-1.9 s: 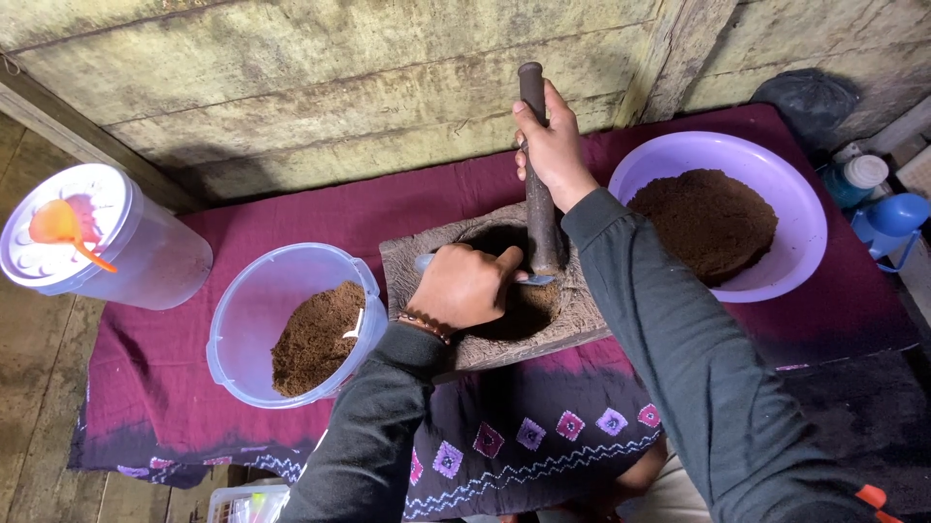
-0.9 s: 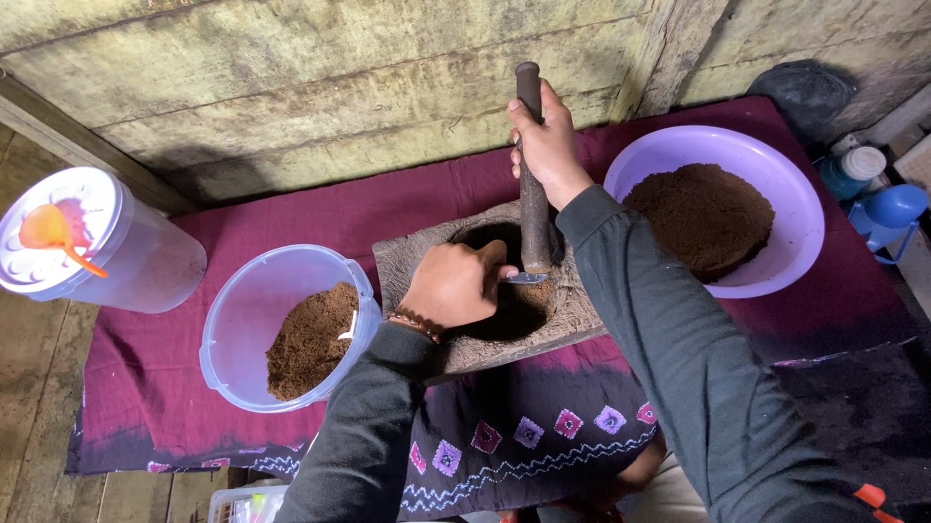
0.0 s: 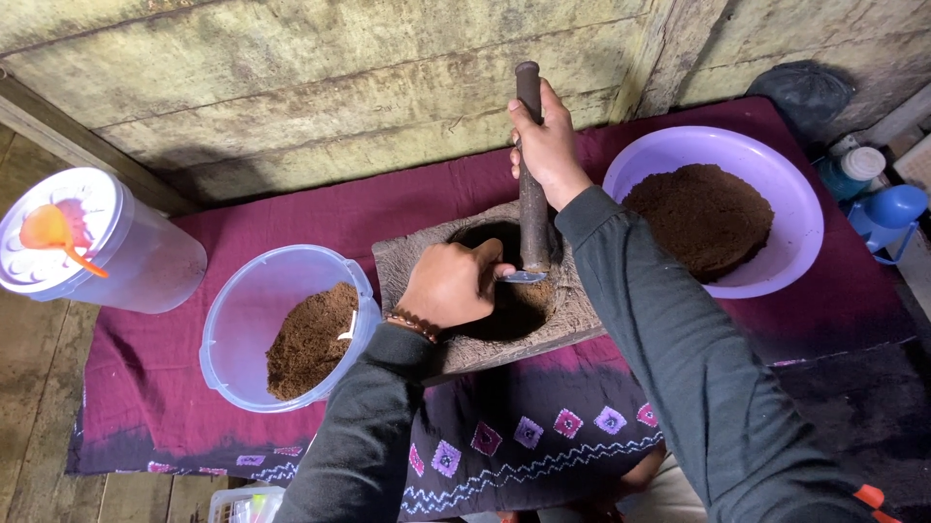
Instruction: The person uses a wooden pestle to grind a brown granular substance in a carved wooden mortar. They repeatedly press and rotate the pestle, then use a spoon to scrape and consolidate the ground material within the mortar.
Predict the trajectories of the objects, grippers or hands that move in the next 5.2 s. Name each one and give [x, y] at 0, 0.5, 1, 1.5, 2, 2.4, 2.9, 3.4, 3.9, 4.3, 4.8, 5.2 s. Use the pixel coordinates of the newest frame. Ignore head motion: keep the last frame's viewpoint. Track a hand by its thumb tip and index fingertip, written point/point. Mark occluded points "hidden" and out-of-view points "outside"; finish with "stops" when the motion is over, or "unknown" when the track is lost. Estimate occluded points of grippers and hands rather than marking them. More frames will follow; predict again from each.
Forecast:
dark wooden pestle: [532, 173] [531, 170] [531, 172] [533, 172] [534, 175] [533, 172] [536, 184] [538, 242] [562, 327] [553, 393] [534, 384] [533, 415]
metal spoon: [486, 275] [484, 270] [486, 269] [484, 272] [473, 278] [456, 266] [439, 255] [444, 251] [446, 264] [449, 279] stops
left hand: [505, 267]/[492, 268] [504, 260]/[488, 266] [518, 268]/[487, 275] [542, 292]/[477, 285] [499, 269]/[480, 284] [457, 215]/[445, 261] [445, 207]/[443, 254] [468, 246]/[441, 253] [463, 254]/[441, 258] [470, 260]/[448, 265] stops
right hand: [511, 102]/[529, 72] [510, 103]/[527, 73] [510, 104]/[530, 74] [511, 103]/[524, 76] [510, 103]/[523, 76] [509, 102]/[531, 72] [514, 116]/[530, 90] [523, 180]/[534, 173] [583, 304]/[586, 335] [577, 411]/[592, 435] [549, 409]/[564, 422] [524, 441]/[572, 460]

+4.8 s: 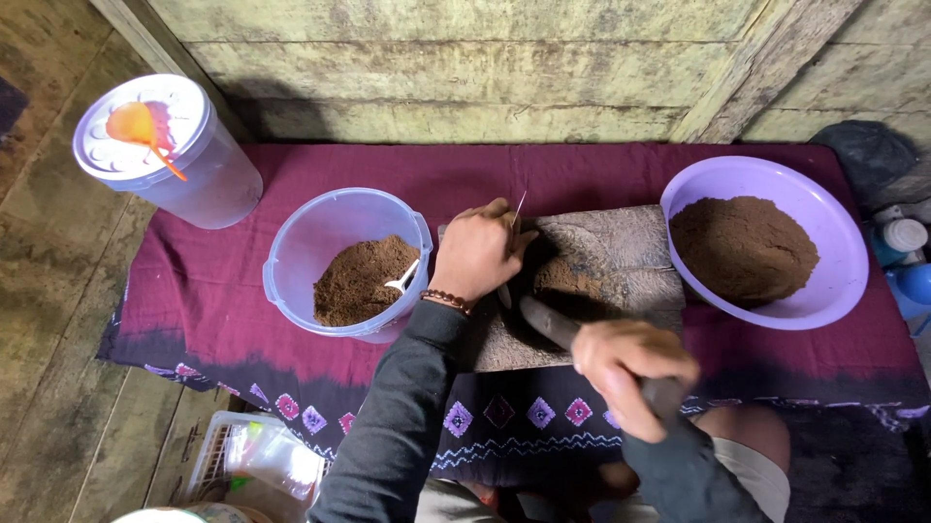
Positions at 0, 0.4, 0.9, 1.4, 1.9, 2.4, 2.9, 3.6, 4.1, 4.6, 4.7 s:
dark wooden pestle: [594, 347] [607, 364] [613, 328] [652, 354] [636, 342] [606, 296] [601, 351] [626, 343] [619, 335] [592, 314] [595, 314]
right hand: [604, 371]/[616, 385] [600, 381]/[632, 410] [581, 319]/[623, 353] [626, 352]/[666, 393] [640, 339]/[661, 379] [630, 280]/[631, 316] [621, 368]/[632, 404] [673, 361]/[668, 403] [640, 338]/[646, 376] [593, 297]/[614, 336] [599, 297]/[616, 338]

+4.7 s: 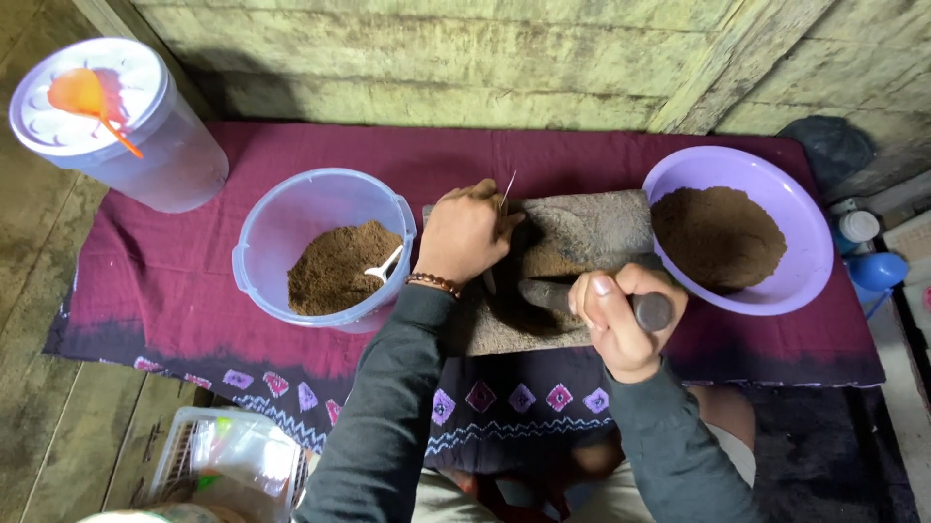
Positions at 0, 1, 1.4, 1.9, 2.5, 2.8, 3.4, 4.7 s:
dark wooden pestle: [588, 302] [662, 293] [603, 300] [568, 297] [608, 324] [599, 325] [571, 310] [584, 270]
right hand: [592, 286]/[608, 327] [714, 279]/[719, 311] [613, 288]/[628, 327] [586, 295]/[594, 336] [622, 306]/[635, 355] [615, 317]/[629, 361] [574, 299]/[590, 340] [608, 241]/[606, 276]

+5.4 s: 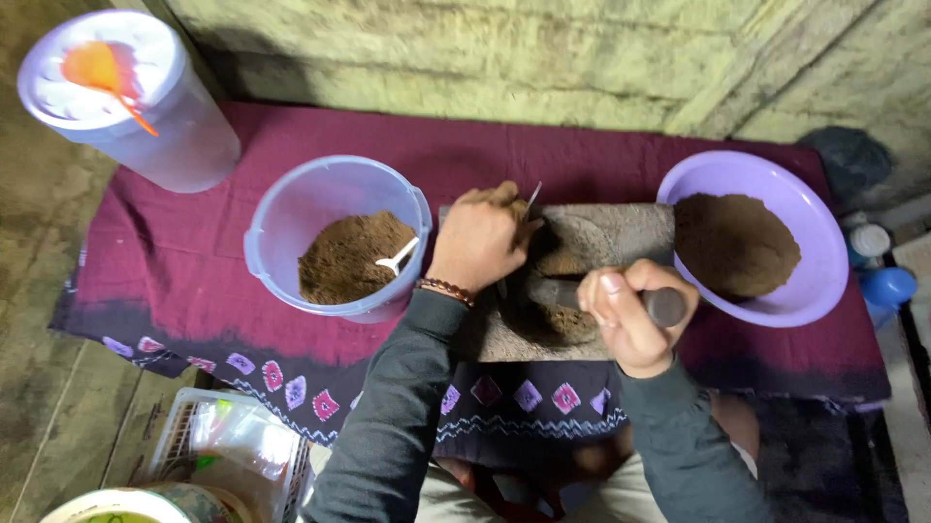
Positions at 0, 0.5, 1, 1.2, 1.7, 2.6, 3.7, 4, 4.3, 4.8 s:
dark wooden pestle: [598, 298] [666, 344] [627, 334] [614, 330] [648, 319] [609, 326] [621, 313] [636, 327] [602, 303] [628, 311]
right hand: [601, 277]/[616, 318] [697, 342]/[715, 384] [633, 322]/[652, 364] [630, 318]/[652, 362] [675, 303]/[681, 344] [621, 313]/[630, 355] [641, 305]/[648, 347] [679, 345]/[672, 373] [610, 288]/[624, 328] [638, 302]/[653, 326]

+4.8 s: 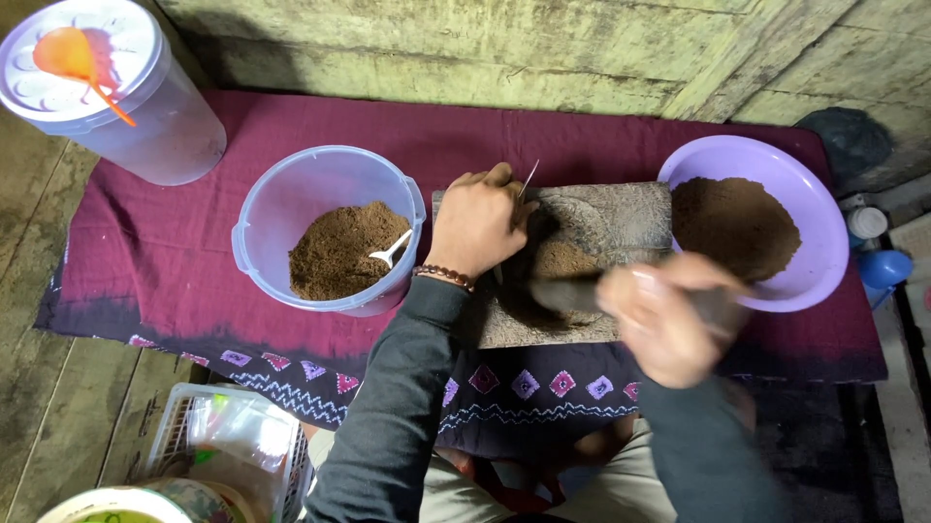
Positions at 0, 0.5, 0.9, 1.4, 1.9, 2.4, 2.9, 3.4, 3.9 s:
dark wooden pestle: [628, 301] [669, 331] [617, 274] [681, 313] [661, 330] [608, 286] [603, 264] [697, 333] [616, 305]
right hand: [639, 291]/[655, 315] [710, 330]/[709, 359] [641, 249]/[641, 284] [718, 301]/[737, 340] [692, 337]/[694, 374] [622, 269]/[634, 311] [607, 241]/[615, 282] [766, 366]/[761, 403] [621, 294]/[625, 338]

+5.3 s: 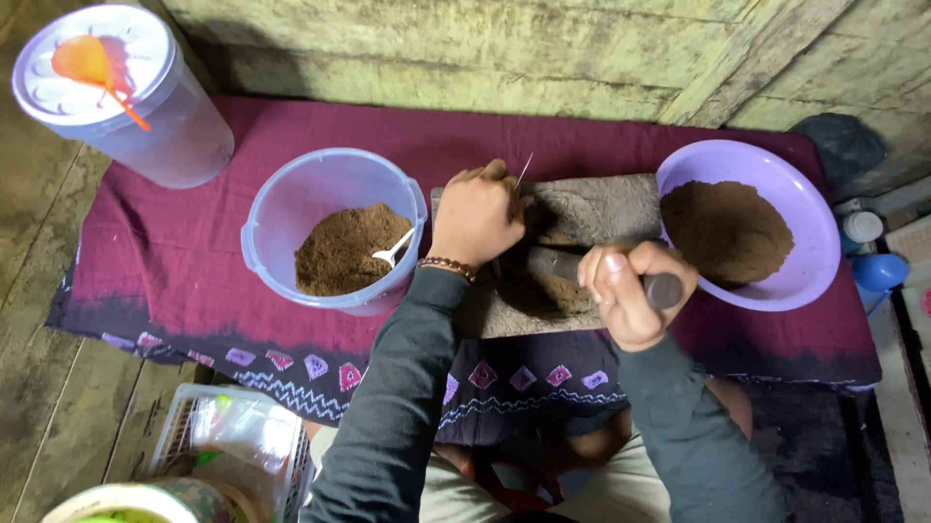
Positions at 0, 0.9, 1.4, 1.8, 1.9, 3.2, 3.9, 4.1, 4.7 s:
dark wooden pestle: [599, 273] [617, 294] [606, 293] [653, 337] [645, 335] [652, 296] [658, 289] [595, 251] [647, 282]
right hand: [607, 258]/[621, 301] [648, 297]/[654, 315] [623, 285]/[635, 322] [691, 348]/[695, 396] [681, 352]/[698, 397] [702, 299]/[713, 331] [706, 296]/[707, 335] [601, 229]/[595, 265] [700, 305]/[710, 343]

